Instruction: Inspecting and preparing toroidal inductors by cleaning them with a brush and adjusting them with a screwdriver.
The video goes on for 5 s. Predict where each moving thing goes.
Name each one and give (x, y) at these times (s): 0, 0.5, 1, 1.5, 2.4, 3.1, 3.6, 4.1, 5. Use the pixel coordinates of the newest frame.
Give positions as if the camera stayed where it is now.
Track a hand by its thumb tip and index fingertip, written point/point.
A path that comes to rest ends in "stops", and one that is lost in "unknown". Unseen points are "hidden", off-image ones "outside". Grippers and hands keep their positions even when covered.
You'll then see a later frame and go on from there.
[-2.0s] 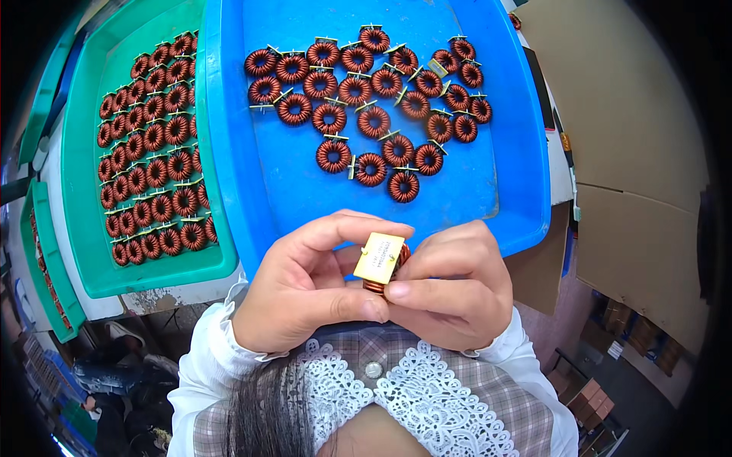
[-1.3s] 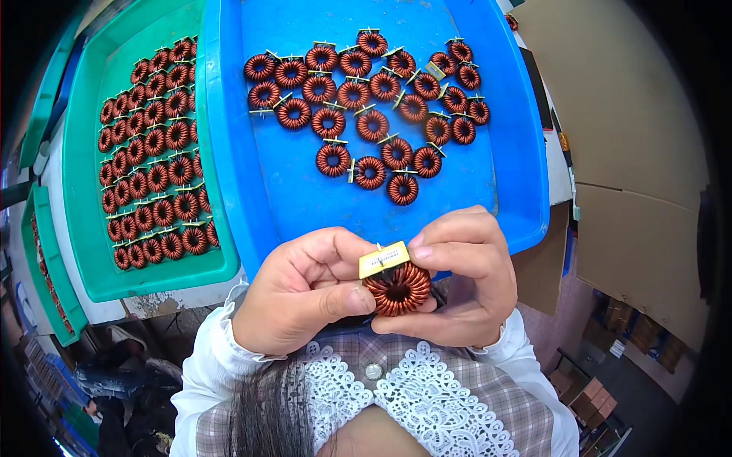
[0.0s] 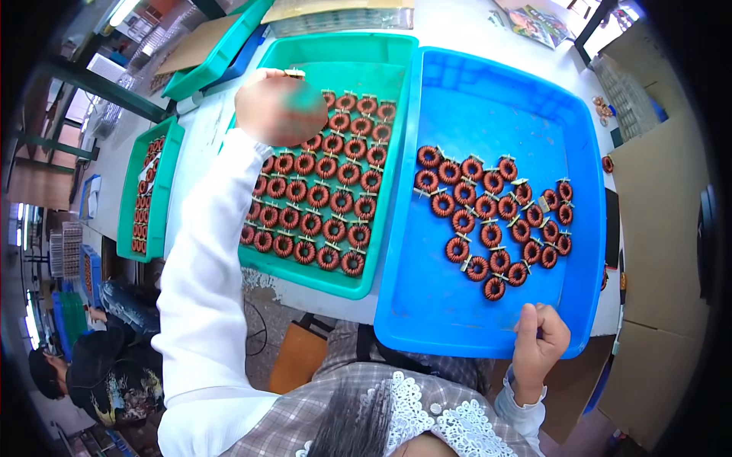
copper toroidal inductor with yellow base: (302, 101) (317, 98) stops
copper toroidal inductor with yellow base: (508, 169) (508, 169) (508, 169) (510, 175) (510, 295) (518, 313) (489, 329) (490, 341) (488, 341)
left hand: (298, 86)/(293, 79) (312, 98)/(305, 96) (475, 148)/(486, 140) (502, 178)/(504, 160) (509, 317)/(523, 278) (497, 330)/(504, 313) (463, 336)/(473, 319) (463, 343)/(467, 324) (463, 355)/(471, 320)
right hand: (523, 307)/(529, 335) (509, 306)/(520, 331) (500, 310)/(512, 333) (499, 309)/(511, 333) (518, 309)/(526, 287) (522, 322)/(523, 297) (488, 352)/(504, 310) (480, 367)/(511, 331) (477, 370)/(505, 336)

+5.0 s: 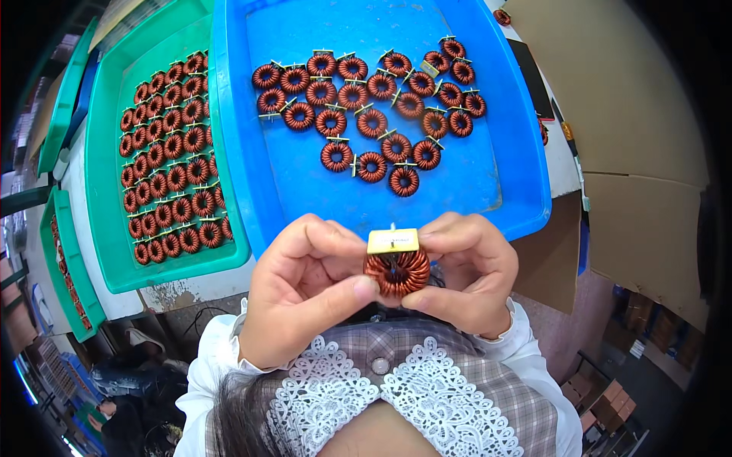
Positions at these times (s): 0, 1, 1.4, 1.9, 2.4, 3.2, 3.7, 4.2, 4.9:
copper toroidal inductor with yellow base: (396, 266) (390, 263) (388, 275) (387, 273) (376, 251) (352, 221) (135, 101) (131, 96) (140, 100)
copper toroidal inductor with yellow base: (403, 181) (403, 181) (403, 181) (403, 181) (401, 189) (397, 188) (404, 201) (412, 208) (409, 188)
copper toroidal inductor with yellow base: (427, 154) (427, 154) (427, 154) (425, 156) (421, 163) (420, 177) hidden hidden hidden
left hand: (370, 297)/(357, 246) (368, 288)/(364, 245) (377, 309)/(392, 237) (345, 265)/(383, 240) (338, 242)/(377, 221) (316, 218)/(352, 214) (122, 109)/(132, 93) (130, 95)/(125, 96) (133, 105)/(133, 107)
right hand: (405, 305)/(421, 247) (387, 296)/(412, 248) (420, 281)/(431, 255) (437, 194)/(431, 151) (428, 202)/(421, 166) (427, 207)/(413, 175) (433, 213)/(424, 189) (432, 222)/(417, 193) (421, 188)/(412, 173)

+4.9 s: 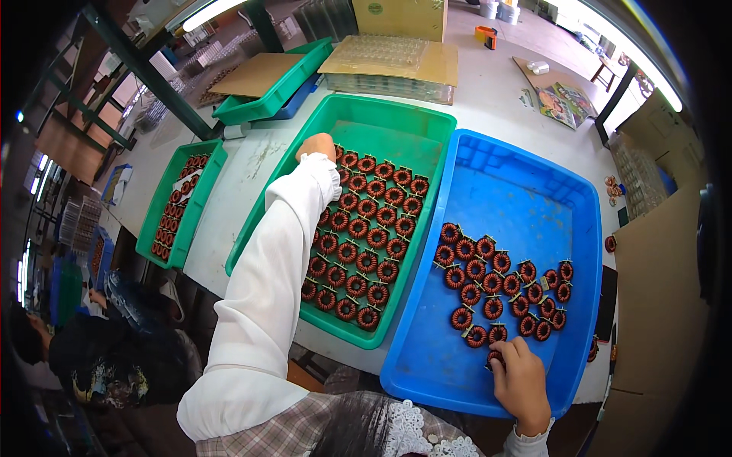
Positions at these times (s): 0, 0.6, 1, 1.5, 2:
copper toroidal inductor with yellow base: (495, 360) (495, 361) (527, 370) (492, 375) (479, 383)
left hand: (328, 151)/(326, 152) (342, 150)/(337, 151) (471, 378)/(481, 362) (470, 389)/(481, 374) (452, 386)/(457, 381)
right hand: (497, 362)/(498, 350) (497, 363)/(499, 351) (528, 368)/(539, 352) (491, 387)/(505, 366) (476, 404)/(485, 371)

